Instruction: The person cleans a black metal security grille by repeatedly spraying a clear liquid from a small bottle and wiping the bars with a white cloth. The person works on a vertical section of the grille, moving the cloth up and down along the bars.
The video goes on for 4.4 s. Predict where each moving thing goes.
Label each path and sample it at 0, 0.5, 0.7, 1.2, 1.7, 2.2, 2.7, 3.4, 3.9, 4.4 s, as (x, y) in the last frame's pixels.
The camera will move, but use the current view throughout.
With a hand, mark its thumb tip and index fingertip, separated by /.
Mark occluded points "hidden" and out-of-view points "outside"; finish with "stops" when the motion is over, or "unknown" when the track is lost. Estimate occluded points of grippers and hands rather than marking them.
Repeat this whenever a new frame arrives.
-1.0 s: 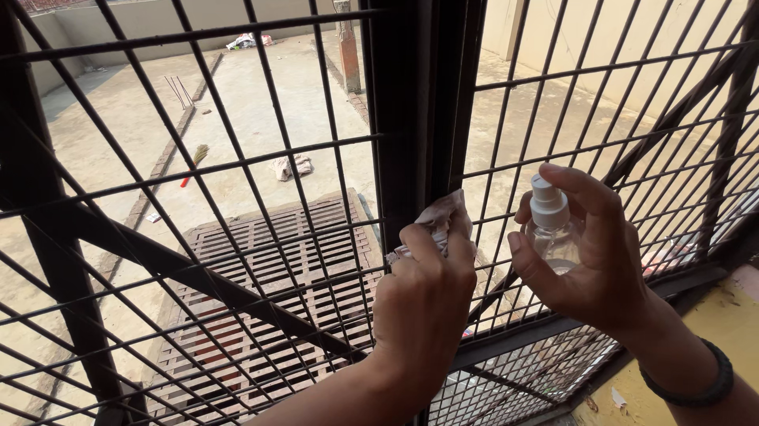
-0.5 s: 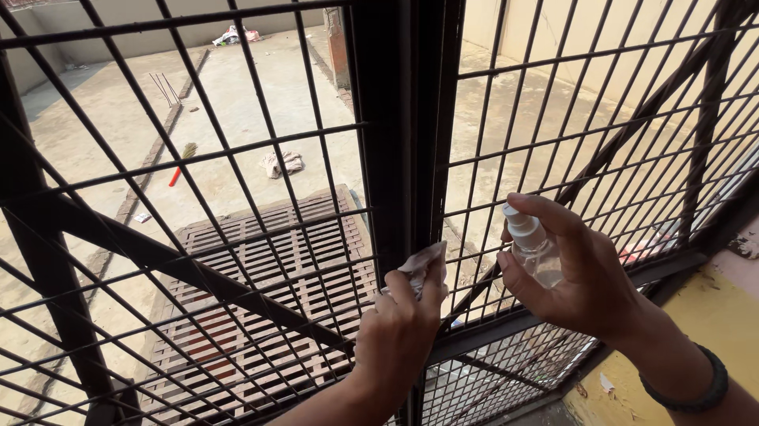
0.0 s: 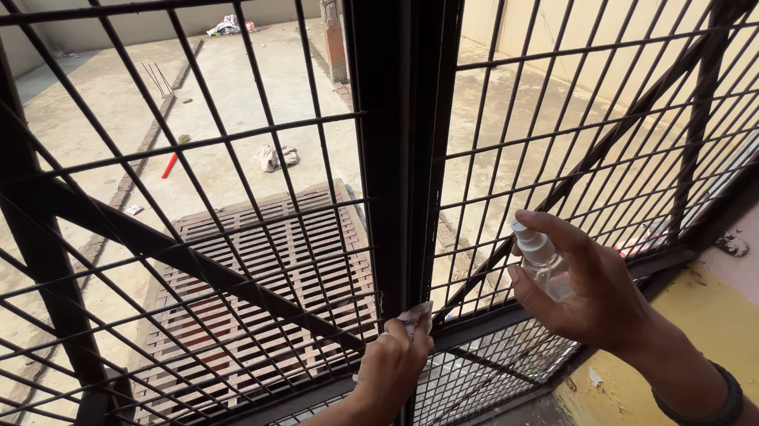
white cloth: (414, 317) (410, 294) (413, 333) (401, 286) (414, 301) (420, 272) (418, 247) (427, 259) (419, 231) (412, 257)
small clear spray bottle: (542, 263) (506, 265) (486, 265) (466, 256) (466, 257) (486, 259) (470, 234) (505, 222) (510, 232) (528, 238)
left hand: (418, 339)/(417, 311) (424, 310)/(391, 264) (417, 334)/(398, 290) (403, 294)/(377, 239) (431, 309)/(399, 258) (424, 295)/(387, 232) (420, 270)/(394, 202) (446, 273)/(389, 193) (423, 233)/(408, 194) (422, 273)/(416, 251)
right hand: (514, 277)/(526, 216) (483, 282)/(487, 223) (465, 280)/(461, 227) (451, 259)/(436, 211) (450, 270)/(444, 217) (465, 273)/(465, 217) (453, 253)/(449, 186) (478, 239)/(485, 171) (484, 247)/(487, 186) (502, 253)/(510, 191)

